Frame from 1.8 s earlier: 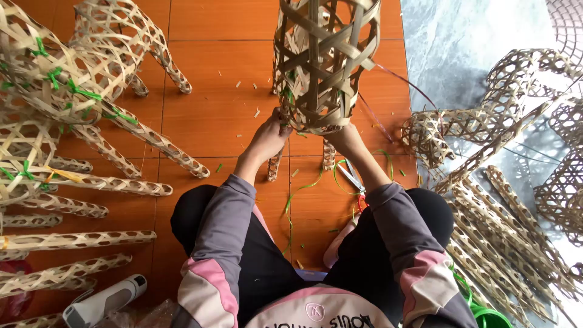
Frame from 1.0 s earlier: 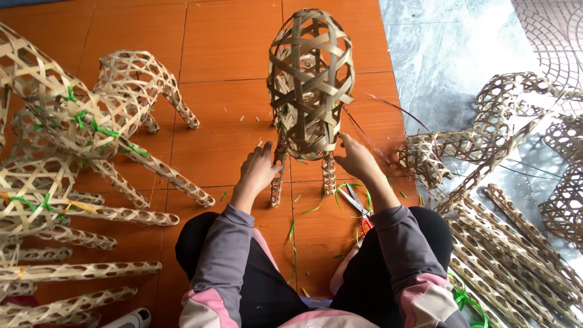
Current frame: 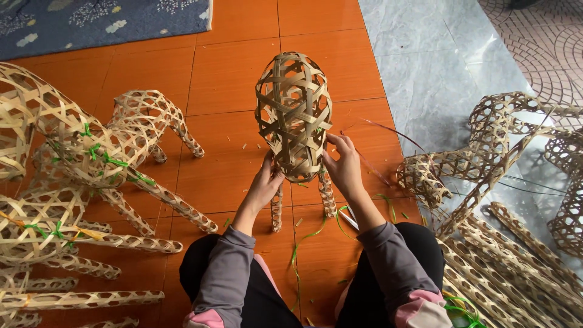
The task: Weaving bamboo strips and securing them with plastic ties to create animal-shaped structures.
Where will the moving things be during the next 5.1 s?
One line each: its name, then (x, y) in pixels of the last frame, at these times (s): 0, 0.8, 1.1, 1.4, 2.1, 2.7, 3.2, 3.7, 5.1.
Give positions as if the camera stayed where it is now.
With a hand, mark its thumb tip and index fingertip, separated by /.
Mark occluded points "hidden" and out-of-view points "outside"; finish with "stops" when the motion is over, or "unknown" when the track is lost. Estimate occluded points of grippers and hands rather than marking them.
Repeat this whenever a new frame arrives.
left hand: (289, 165)/(275, 145) (292, 168)/(274, 147) (289, 166)/(272, 148) (289, 169)/(267, 145) (277, 180)/(268, 163) (276, 182)/(269, 167) (267, 182)/(265, 169) (267, 177)/(268, 166) (274, 178)/(275, 171)
right hand: (323, 151)/(327, 134) (321, 140)/(327, 132) (322, 147)/(327, 140) (340, 152)/(335, 127) (332, 185)/(328, 176) (333, 179)/(332, 181) (327, 180)/(321, 180) (317, 178)/(312, 176) (319, 163)/(324, 153)

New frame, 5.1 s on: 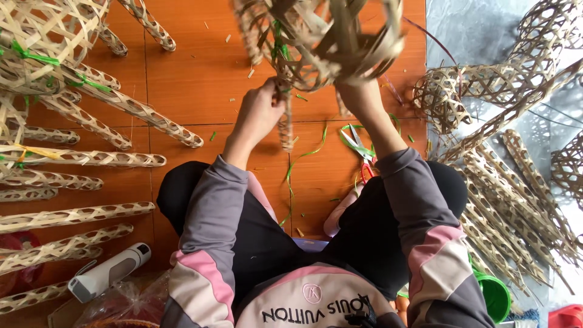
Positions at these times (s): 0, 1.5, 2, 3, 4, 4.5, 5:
woven bamboo horse frame: (310, 44) (242, 53) (270, 15) stops
green plastic tie strip: (291, 167) (291, 167) (289, 154) (310, 106) (331, 69) (322, 83) (322, 83)
left hand: (280, 96)/(281, 86) (294, 77)/(283, 85) (310, 102)/(306, 93) (315, 112)/(318, 114) (276, 76)/(279, 75) (283, 77)/(281, 66) (285, 78)/(281, 64)
right hand: (339, 77)/(348, 63) (300, 173)/(289, 156) (308, 154)/(312, 152) (306, 129)/(309, 94) (357, 84)/(357, 88) (336, 94)/(337, 97) (331, 91)/(331, 94)

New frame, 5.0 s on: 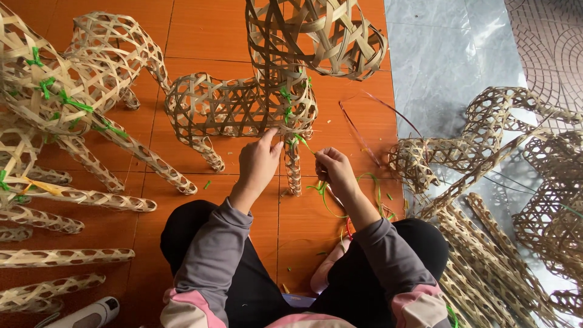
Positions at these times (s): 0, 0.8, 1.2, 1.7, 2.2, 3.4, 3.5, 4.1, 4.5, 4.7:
green plastic tie strip: (308, 148) (302, 148) (305, 141) (302, 139) (300, 139) (292, 136) (293, 137) (298, 144) (296, 148) (294, 156)
left hand: (278, 142)/(275, 131) (281, 135)/(282, 131) (281, 135)/(279, 130) (281, 135)/(280, 130) (280, 137)/(280, 130) (280, 137)/(282, 137) (282, 138)/(285, 138) (295, 146)/(298, 148) (289, 152)/(296, 153) (292, 153)/(298, 154)
right hand: (315, 155)/(315, 157) (310, 153)/(311, 149) (311, 144)/(312, 141) (312, 144)/(312, 143) (306, 140)/(308, 140) (301, 144)/(298, 136) (302, 140)/(304, 139) (295, 142)/(295, 147) (301, 150)/(300, 139) (301, 151)/(298, 149)

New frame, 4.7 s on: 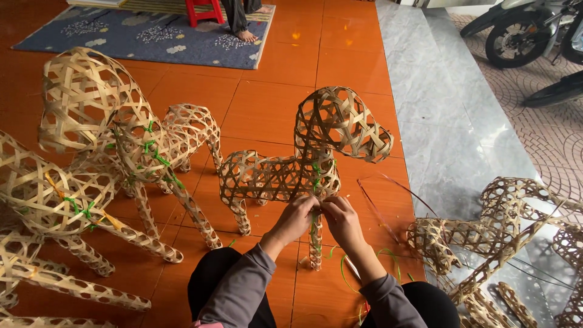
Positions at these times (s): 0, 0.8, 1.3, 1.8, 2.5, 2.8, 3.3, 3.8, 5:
green plastic tie strip: (317, 211) (316, 212) (314, 231) (310, 226) (329, 215) (330, 216) (321, 202) (340, 201) (320, 201)
left hand: (315, 210)/(321, 211) (310, 207)/(313, 211) (324, 218)/(320, 227) (322, 209)/(326, 213) (319, 207)/(325, 206) (318, 210)/(323, 210) (318, 211)/(322, 211) (317, 202)/(314, 199) (318, 210)/(313, 192)
right hand: (323, 208)/(320, 206) (321, 208)/(317, 206) (331, 207)/(333, 209) (323, 213)/(324, 210) (322, 219)/(322, 223) (324, 218)/(329, 216) (323, 211)/(320, 202) (321, 212)/(319, 208) (321, 207)/(319, 207)

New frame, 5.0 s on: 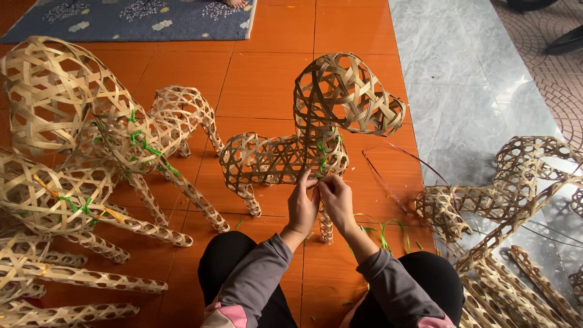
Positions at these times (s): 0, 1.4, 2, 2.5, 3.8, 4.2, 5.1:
red-handled scissors: (376, 256) (376, 256) (388, 243) (417, 231) (347, 213) (375, 199) (346, 196)
green plastic tie strip: (319, 178) (358, 188) (354, 189) (336, 211) (330, 196) (332, 208) (327, 223)
left hand: (317, 186)/(310, 169) (326, 187)/(323, 193) (327, 191)/(323, 194) (325, 194)/(323, 199) (323, 198)/(321, 200) (324, 195)/(324, 196) (324, 186)/(325, 189)
right hand: (320, 184)/(318, 184) (387, 245)/(387, 249) (391, 255)/(397, 231) (417, 244)/(415, 241) (340, 203)/(342, 213) (371, 196)/(362, 205) (353, 200)/(344, 212)

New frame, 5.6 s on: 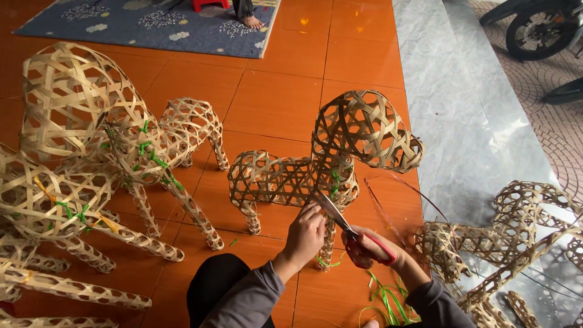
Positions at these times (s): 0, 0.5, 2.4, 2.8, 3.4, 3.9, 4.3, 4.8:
woven bamboo horse frame: (314, 170) (315, 171) (314, 172) (349, 175) (327, 170) (329, 174) (328, 176) (333, 168)
red-handled scissors: (351, 233) (383, 280) (413, 268) stops
green plastic tie strip: (328, 262) (326, 275) (341, 288) stops
left hand: (322, 219)/(324, 218) (322, 263)/(319, 263) (338, 221)/(306, 203) (344, 232)/(326, 198) (300, 224)/(292, 217) (308, 222)/(293, 203) (302, 203)/(296, 196) (310, 207)/(301, 197)
right hand: (360, 238)/(350, 249) (374, 285)/(376, 294) (371, 273)/(362, 277) unknown

